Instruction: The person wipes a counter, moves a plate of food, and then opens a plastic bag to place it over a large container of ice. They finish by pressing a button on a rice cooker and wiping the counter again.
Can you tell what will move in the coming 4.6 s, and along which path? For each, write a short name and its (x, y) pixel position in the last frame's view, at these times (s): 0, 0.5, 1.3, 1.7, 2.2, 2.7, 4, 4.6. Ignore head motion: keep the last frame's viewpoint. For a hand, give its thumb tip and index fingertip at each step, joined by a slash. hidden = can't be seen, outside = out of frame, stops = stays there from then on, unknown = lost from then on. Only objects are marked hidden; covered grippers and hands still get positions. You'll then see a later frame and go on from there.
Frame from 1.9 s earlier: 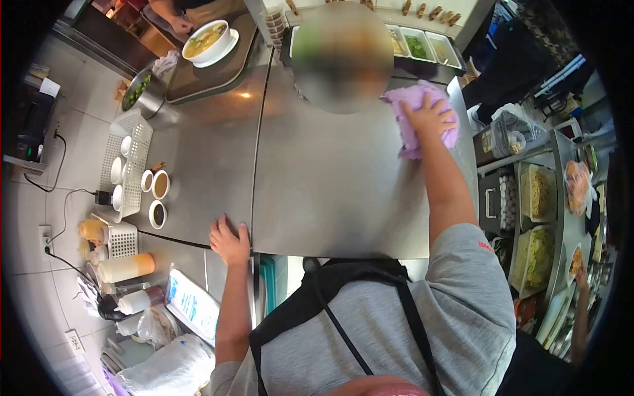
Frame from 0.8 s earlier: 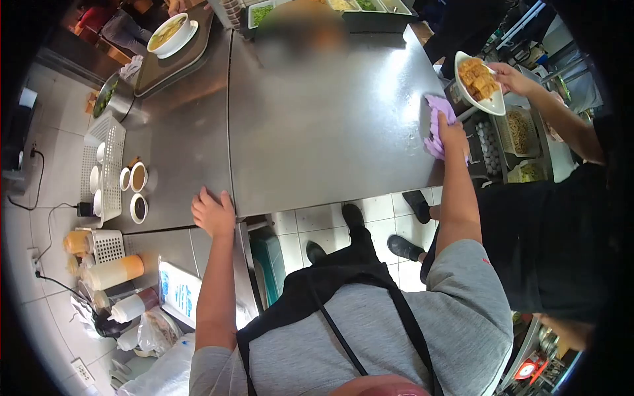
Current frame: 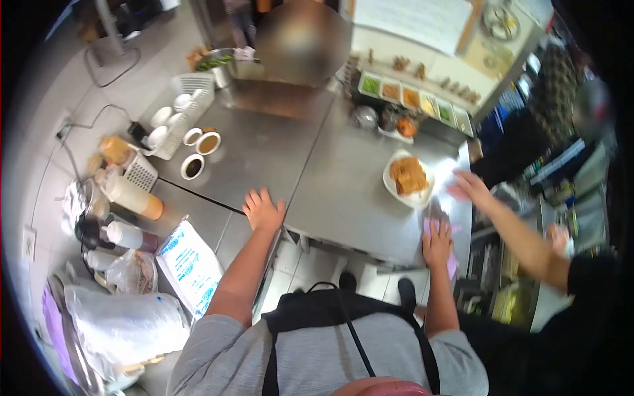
purple cleaning cloth: (440, 243) (450, 218) (454, 215) (454, 215) (450, 212) (460, 206) (445, 218) (480, 221)
white square plate of fried food: (408, 178) (408, 178) (408, 178) (408, 178) (408, 179) (390, 186) (383, 187) (381, 186)
left hand: (280, 202)/(262, 188) (281, 203)/(264, 190) (364, 134)/(339, 104) (382, 111)/(362, 98) (390, 180)/(387, 181) (374, 193)/(373, 197) (364, 192)/(363, 192) (366, 199)/(364, 196)
right hand: (425, 237)/(433, 222) (439, 216)/(444, 201) (444, 211)/(456, 198) (446, 210)/(460, 196) (468, 228)/(471, 226) (480, 200)/(479, 204) (431, 231)/(428, 220) (486, 205)/(483, 209)

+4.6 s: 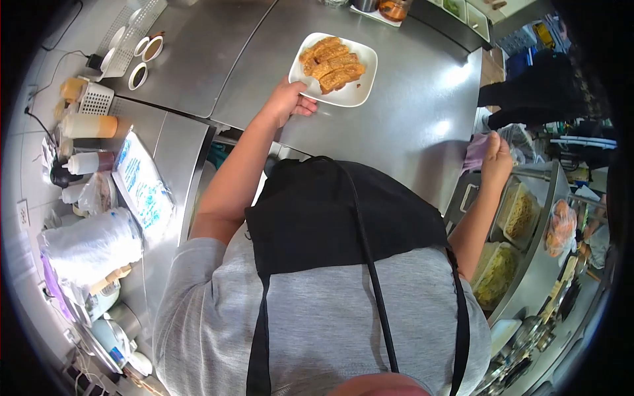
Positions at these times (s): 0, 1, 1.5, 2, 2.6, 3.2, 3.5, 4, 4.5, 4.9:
purple cleaning cloth: (478, 151) (442, 134) (412, 106) (393, 85) (358, 51) (389, 86) (400, 100) (401, 75) stops
white square plate of fried food: (333, 69) (331, 78) (330, 79) (355, 105) (354, 113) (332, 87) (264, 57) (231, 22) outside outside
left hand: (305, 84)/(307, 81) (299, 95)/(303, 88) (303, 101)/(301, 88) (318, 125)/(324, 105) (301, 131)/(309, 93) (285, 111)/(269, 78) (239, 86)/(233, 67) (218, 45)/(215, 40) (207, 11)/(211, 11) (211, 4)/(216, 4)
right hand: (491, 133)/(486, 137) (446, 99)/(440, 93) (409, 122)/(413, 106) (405, 83)/(359, 77) (426, 61)/(362, 47) (394, 61)/(336, 61) (413, 62)/(408, 72) outside outside outside

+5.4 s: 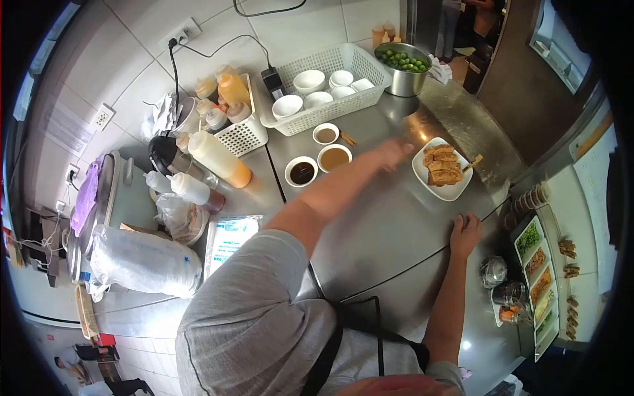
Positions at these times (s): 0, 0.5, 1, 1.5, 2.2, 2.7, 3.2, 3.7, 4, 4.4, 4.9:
wooden clothespin: (348, 139) (444, 166) (555, 216) hidden hidden hidden hidden hidden hidden hidden hidden
white paper order ticket: hidden hidden hidden hidden hidden hidden hidden outside (149, 64) (161, 104) hidden
left hand: (410, 150)/(401, 148) (356, 137)/(354, 133) (562, 209)/(560, 202) (574, 212)/(581, 192) unknown
right hand: (463, 218)/(471, 213) (462, 220)/(467, 217) (465, 223)/(469, 220) (463, 220)/(465, 218) (464, 221)/(465, 220) (462, 221)/(465, 221) (463, 221)/(465, 220) (462, 221)/(465, 220) (461, 220)/(463, 220) (460, 222)/(465, 221) (432, 241)/(441, 235)

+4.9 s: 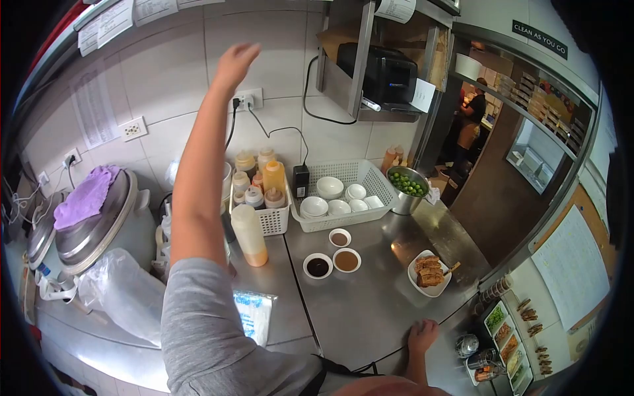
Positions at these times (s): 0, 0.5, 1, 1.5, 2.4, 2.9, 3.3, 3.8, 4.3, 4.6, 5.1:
white paper order ticket: hidden (319, 9) (264, 46) (203, 107) hidden hidden hidden hidden hidden hidden hidden
white paper order ticket: hidden hidden hidden hidden hidden (368, 2) outside stops
left hand: (259, 47)/(249, 46) (309, 14)/(301, 9) (252, 51)/(263, 47) (196, 121)/(191, 104) outside/(238, 4) outside outside outside (340, 36)/(330, 37) (344, 328)/(354, 316) (322, 357)/(334, 348)
right hand: (420, 326)/(427, 321) (419, 326)/(424, 322) (418, 325)/(422, 321) (418, 323)/(421, 321) (417, 325)/(422, 321) (419, 325)/(423, 322) (419, 325)/(422, 322) (419, 325)/(422, 322) (419, 326)/(421, 324) (422, 328)/(428, 325) (393, 351)/(398, 348)

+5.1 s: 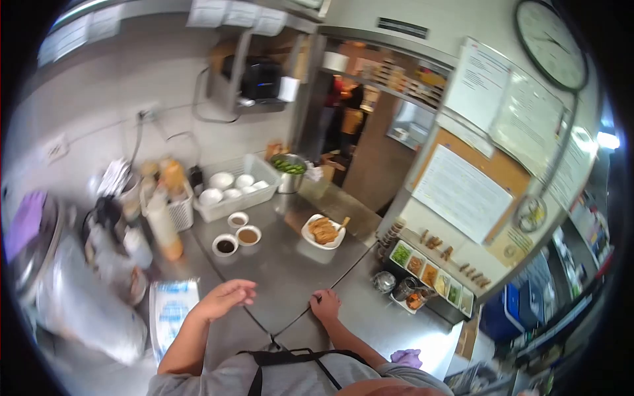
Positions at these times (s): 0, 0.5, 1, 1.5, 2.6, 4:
purple cleaning cloth: (406, 358) (406, 358) (406, 358) (406, 358) (379, 321) (471, 368)
flat blue-printed pack of plastic bags: (174, 312) (174, 312) (174, 312) (189, 320) (179, 323) (181, 326)
left hand: (245, 291)/(253, 286) outside outside (126, 392)/(116, 375) (184, 359)/(173, 346) (241, 351)/(230, 339)
right hand: (315, 298)/(318, 294) (318, 305)/(320, 300) (272, 335)/(269, 325) (176, 374)/(175, 355) (374, 322)/(380, 316) (467, 363)/(467, 362)

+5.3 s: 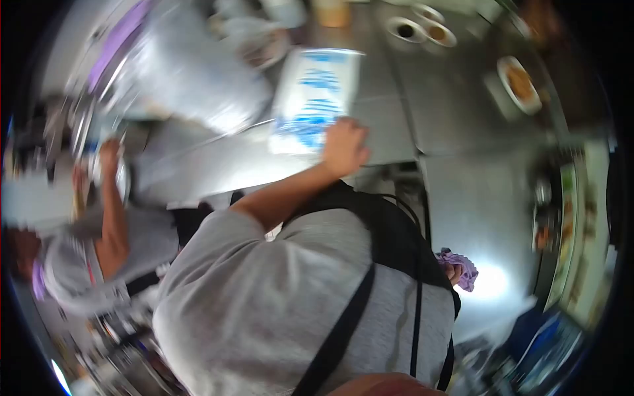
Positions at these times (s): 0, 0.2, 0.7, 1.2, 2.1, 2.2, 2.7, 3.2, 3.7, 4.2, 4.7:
purple cleaning cloth: (459, 268) (436, 181) (406, 192) (383, 200) (377, 184) (384, 184) (426, 121) (375, 145) (419, 142) (422, 130) (409, 129)
large clear plastic bag of white containers: (193, 71) (193, 71) (193, 71) (193, 71) (193, 71) (193, 71) (193, 71) (193, 71) (193, 71) (204, 74) (209, 71)
left hand: (364, 148)/(365, 132) (338, 154)/(340, 144) (221, 168)/(222, 161) (217, 156)/(219, 151) (361, 191)/(368, 185) (369, 190)/(374, 190) (377, 118)/(377, 109) (340, 110)/(338, 94) (211, 88)/(206, 78) (171, 43)/(162, 35) (178, 59)/(149, 56)
right hand: (446, 266)/(451, 265) (430, 183)/(435, 180) (401, 162)/(405, 160) (403, 205)/(408, 199) (411, 168)/(412, 158) (424, 173)/(423, 163) (487, 137)/(484, 132) (357, 143)/(363, 116) (442, 137)/(452, 123) (413, 135)/(423, 117) (303, 164)/(300, 143)

